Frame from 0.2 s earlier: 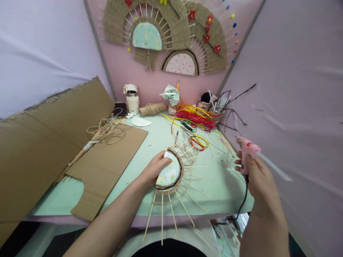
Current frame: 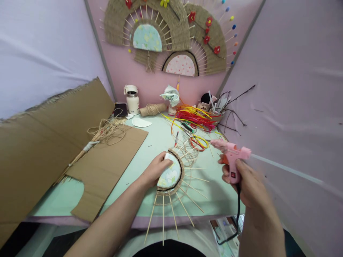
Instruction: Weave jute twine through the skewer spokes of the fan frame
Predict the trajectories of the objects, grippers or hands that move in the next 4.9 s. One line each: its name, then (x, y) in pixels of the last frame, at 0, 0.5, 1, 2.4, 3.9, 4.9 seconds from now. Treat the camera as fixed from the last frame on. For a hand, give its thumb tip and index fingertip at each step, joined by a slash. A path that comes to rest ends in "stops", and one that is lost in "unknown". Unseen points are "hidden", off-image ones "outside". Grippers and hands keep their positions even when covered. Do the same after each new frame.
pink hot glue gun: (234, 157) (205, 163) (204, 163) (204, 162) (204, 162) (226, 153)
right hand: (234, 158)/(223, 160) (208, 165)/(201, 172) (207, 164)/(201, 173) (207, 164)/(201, 172) (207, 164)/(202, 172) (223, 154)/(226, 156)

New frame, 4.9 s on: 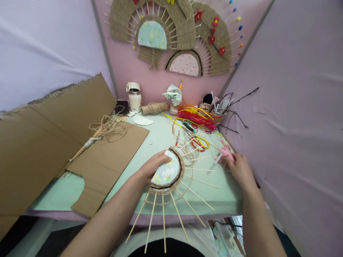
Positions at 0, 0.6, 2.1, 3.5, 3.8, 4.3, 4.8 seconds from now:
fan frame with skewer spokes: (171, 175) (170, 182) (170, 184) (166, 172) (165, 171) (164, 176) (166, 177)
pink hot glue gun: (227, 154) (225, 162) stops
left hand: (171, 161)/(173, 158) (173, 167)/(177, 163) (174, 171)/(179, 167) (169, 158)/(172, 159) (167, 158)/(172, 163) (168, 162)/(176, 163) (169, 164)/(176, 165)
right hand: (224, 155)/(227, 157) (193, 150)/(193, 151) (188, 154)/(191, 160) (199, 146)/(201, 142) (189, 150)/(190, 143) (187, 152)/(187, 153) (189, 153)/(188, 155)

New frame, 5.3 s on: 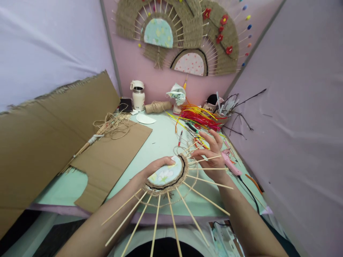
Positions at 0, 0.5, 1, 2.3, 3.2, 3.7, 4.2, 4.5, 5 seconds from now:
fan frame with skewer spokes: (169, 177) (169, 175) (172, 177) (174, 167) (163, 166) stops
pink hot glue gun: (230, 164) (230, 164) (230, 164) hidden (210, 157) stops
left hand: (173, 164)/(180, 165) (173, 162)/(180, 163) (175, 163)/(177, 161) (174, 155)/(181, 152) (170, 151)/(179, 149) stops
right hand: (193, 154)/(192, 156) (194, 156)/(191, 151) (211, 146)/(212, 144) unknown

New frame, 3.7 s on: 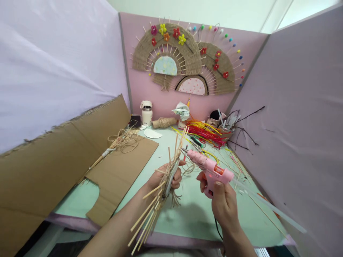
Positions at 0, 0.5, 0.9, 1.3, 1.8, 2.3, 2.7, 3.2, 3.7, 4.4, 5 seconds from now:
fan frame with skewer spokes: (169, 179) (170, 179) (169, 180) (169, 180) (169, 180) (171, 180) (182, 195) (184, 199) (185, 200) (185, 201) (185, 204)
pink hot glue gun: (212, 171) (212, 171) (212, 172) (212, 172) (213, 172) (226, 166) (238, 176) (241, 183) stops
loose strand of jute twine: (188, 167) (188, 167) (188, 167) (188, 167) (188, 167) (188, 167) (188, 167) (194, 164) (196, 164) (198, 164) (201, 164)
left hand: (175, 166)/(185, 163) (176, 166)/(185, 164) (176, 166)/(185, 164) (176, 166)/(184, 164) (176, 166)/(185, 164) (177, 167)/(186, 165) (185, 175)/(185, 176) (188, 181)/(188, 180) (189, 182)/(188, 181) (190, 183)/(189, 182) (191, 186)/(190, 185)
right hand: (216, 179)/(200, 178) (215, 179)/(201, 180) (216, 180)/(203, 181) (216, 180)/(204, 184) (216, 180)/(204, 183) (227, 173)/(217, 172) (239, 179)/(243, 178) (198, 173)/(192, 167) (200, 167)/(199, 170) (209, 166)/(208, 157) (217, 159)/(216, 151)

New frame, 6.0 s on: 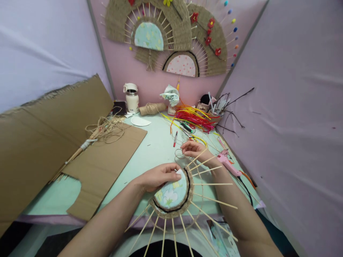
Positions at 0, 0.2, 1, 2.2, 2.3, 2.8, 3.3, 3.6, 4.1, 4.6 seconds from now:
fan frame with skewer spokes: (177, 195) (177, 192) (180, 176) (180, 177) (180, 177) (179, 177) (179, 178) (179, 178) (179, 178) (177, 176)
left hand: (182, 177)/(182, 175) (181, 173)/(180, 171) (176, 158)/(176, 159) (177, 159)/(175, 160) (177, 159)/(176, 160) (178, 159)/(176, 160) (178, 160)/(176, 161) (178, 160)/(177, 161) (178, 160)/(178, 161) (175, 158)/(177, 156)
right hand: (184, 154)/(181, 148) (181, 154)/(179, 150) (184, 145)/(183, 144) stops

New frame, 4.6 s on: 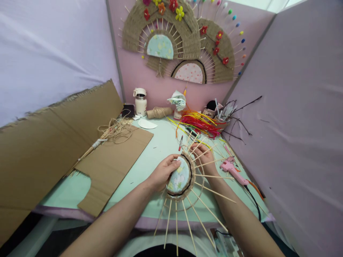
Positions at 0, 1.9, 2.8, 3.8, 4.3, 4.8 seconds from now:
fan frame with skewer spokes: (183, 179) (171, 175) (171, 175) (179, 184) stops
left hand: (182, 161)/(183, 159) (180, 164)/(188, 165) (179, 162)/(187, 163) (183, 163)/(182, 156) (178, 163)/(179, 150) (177, 162)/(178, 148)
right hand: (193, 148)/(191, 147) (190, 150)/(188, 150) (194, 150)/(190, 145) (187, 153)/(186, 155) (192, 156)/(192, 152) (241, 163)/(243, 160)

